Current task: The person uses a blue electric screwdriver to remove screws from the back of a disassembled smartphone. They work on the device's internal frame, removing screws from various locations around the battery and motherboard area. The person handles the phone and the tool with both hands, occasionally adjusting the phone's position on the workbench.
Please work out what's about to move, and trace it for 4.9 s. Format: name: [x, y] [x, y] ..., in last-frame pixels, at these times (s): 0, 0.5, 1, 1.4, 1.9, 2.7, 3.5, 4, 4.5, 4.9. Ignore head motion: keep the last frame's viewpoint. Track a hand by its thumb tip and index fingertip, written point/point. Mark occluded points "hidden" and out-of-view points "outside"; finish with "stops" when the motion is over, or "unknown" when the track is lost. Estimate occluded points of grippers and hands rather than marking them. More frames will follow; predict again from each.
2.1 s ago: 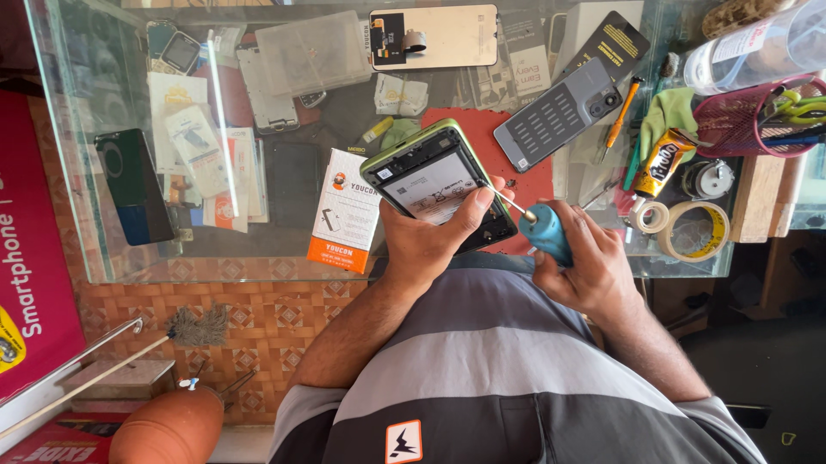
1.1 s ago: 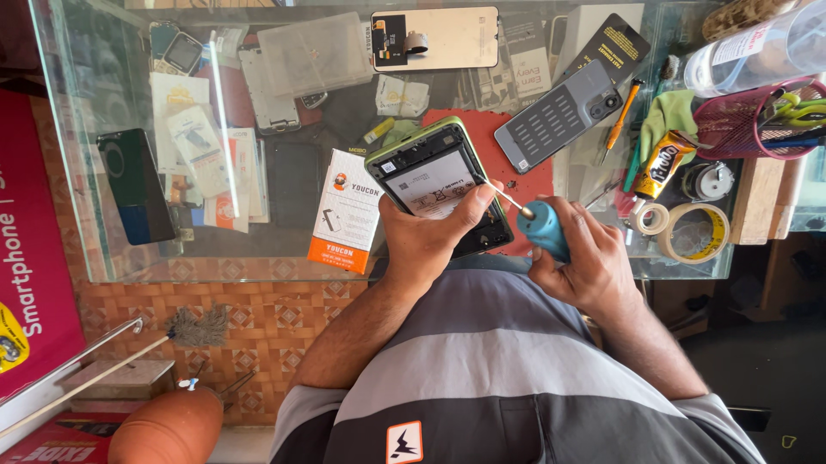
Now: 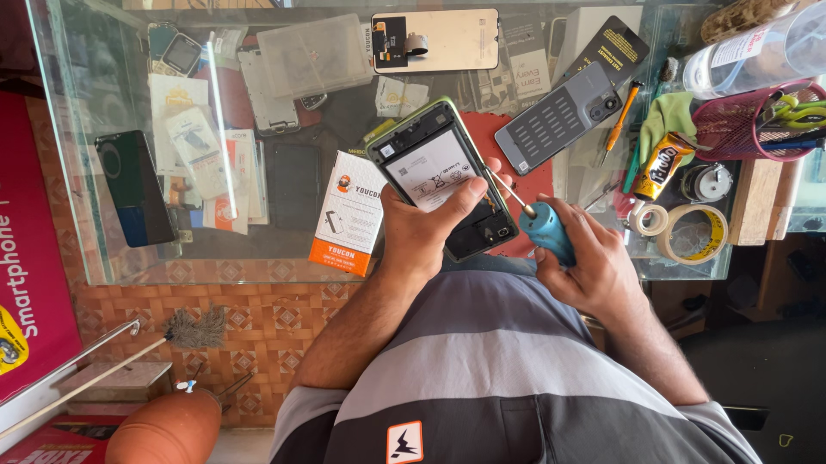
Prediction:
left hand: [480, 185]/[473, 159] [478, 186]/[466, 155] [478, 184]/[465, 155] [480, 185]/[470, 159] [483, 187]/[479, 169] [483, 187]/[477, 167] [487, 189]/[486, 171] stops
right hand: [544, 249]/[546, 200] [539, 254]/[542, 202] [536, 253]/[539, 204] [534, 254]/[535, 204] stops

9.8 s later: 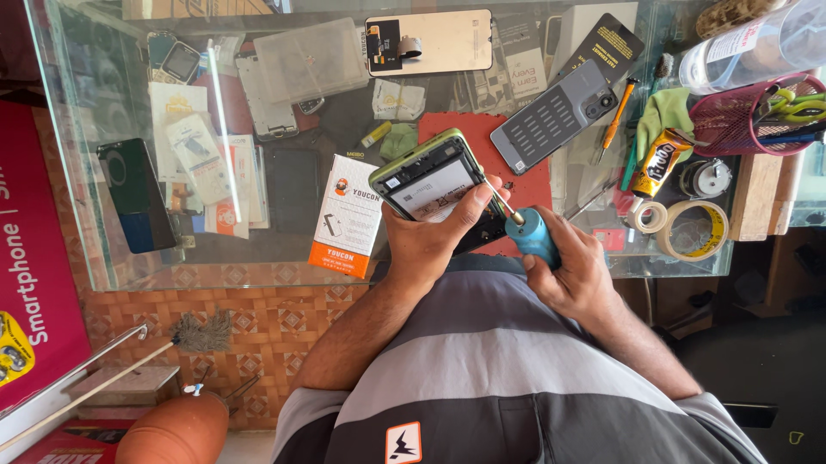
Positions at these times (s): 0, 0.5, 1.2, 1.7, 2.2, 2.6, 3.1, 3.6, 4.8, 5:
opened smartphone with green frame: [440, 193] [441, 194] [445, 190] [446, 183] [448, 183] [456, 185] [454, 184] [458, 186] [455, 201] [455, 201]
blue electric screwdriver: [529, 236] [529, 235] [526, 228] [520, 222] [520, 217] [522, 214] [522, 217] [542, 215] [533, 223] [536, 221]
left hand: [485, 192]/[484, 175] [488, 192]/[486, 178] [488, 187]/[487, 175] [483, 175]/[483, 164] [487, 176]/[485, 168] [494, 180]/[490, 172] [490, 179]/[488, 171] [451, 176]/[458, 133] [473, 170]/[473, 147] [473, 172]/[473, 151]
right hand: [532, 255]/[533, 210] [532, 256]/[533, 208] [531, 251]/[527, 205] [524, 243]/[517, 200] [522, 235]/[516, 199] [523, 230]/[519, 195] [523, 233]/[527, 188] [538, 233]/[539, 194] [533, 244]/[538, 195] [536, 241]/[539, 191]

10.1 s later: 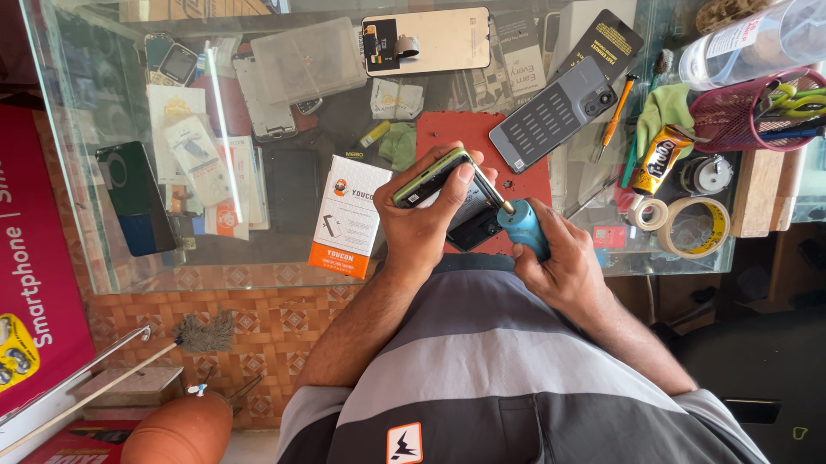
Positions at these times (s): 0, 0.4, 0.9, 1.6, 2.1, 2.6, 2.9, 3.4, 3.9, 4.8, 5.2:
opened smartphone with green frame: [449, 197] [449, 197] [450, 197] [439, 192] [450, 180] stops
blue electric screwdriver: [521, 227] [520, 227] [521, 225] [555, 207] [550, 218] [538, 233] [533, 237] [528, 242] [527, 237] [563, 221] [545, 221]
left hand: [464, 171]/[465, 147] [465, 171]/[465, 150] [465, 167]/[463, 141] [425, 147]/[417, 131] [442, 143]/[427, 115] [480, 195]/[490, 170] [453, 196]/[456, 184] [448, 187]/[450, 186] [450, 178]/[447, 178] [375, 120]/[368, 127] [353, 113]/[359, 99]
right hand: [525, 249]/[526, 201] [524, 250]/[524, 202] [523, 246]/[522, 203] [555, 225]/[555, 183] [544, 233]/[551, 182] [531, 247]/[524, 195] [526, 252]/[518, 201] [520, 263]/[517, 211] [519, 260]/[521, 203] [553, 237]/[560, 185] [536, 235]/[544, 188]

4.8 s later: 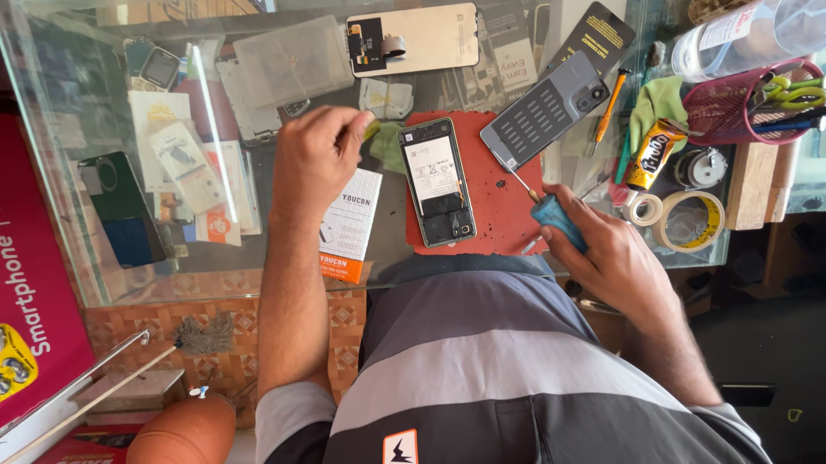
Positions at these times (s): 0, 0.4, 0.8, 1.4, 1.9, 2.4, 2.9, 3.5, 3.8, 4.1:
blue electric screwdriver: [555, 218] [537, 218] [528, 224] [478, 196] [473, 191] [471, 193] [473, 193] [497, 208] [499, 220] [492, 220]
left hand: [362, 122]/[354, 129] [339, 114]/[344, 100] [351, 141]/[349, 154] [376, 134]/[370, 140] [446, 185]/[397, 129] [447, 182]/[398, 129] [449, 180]/[400, 129] [437, 168]/[417, 133] [430, 171]/[421, 133] [437, 174]/[436, 144]
right hand: [545, 235]/[551, 182] [528, 232]/[535, 185] [517, 238]/[523, 194] [474, 216]/[486, 164] [473, 214]/[487, 164] [471, 214]/[484, 168] [474, 215]/[486, 168] [497, 226]/[500, 179] [500, 240]/[503, 190] [491, 238]/[497, 192]

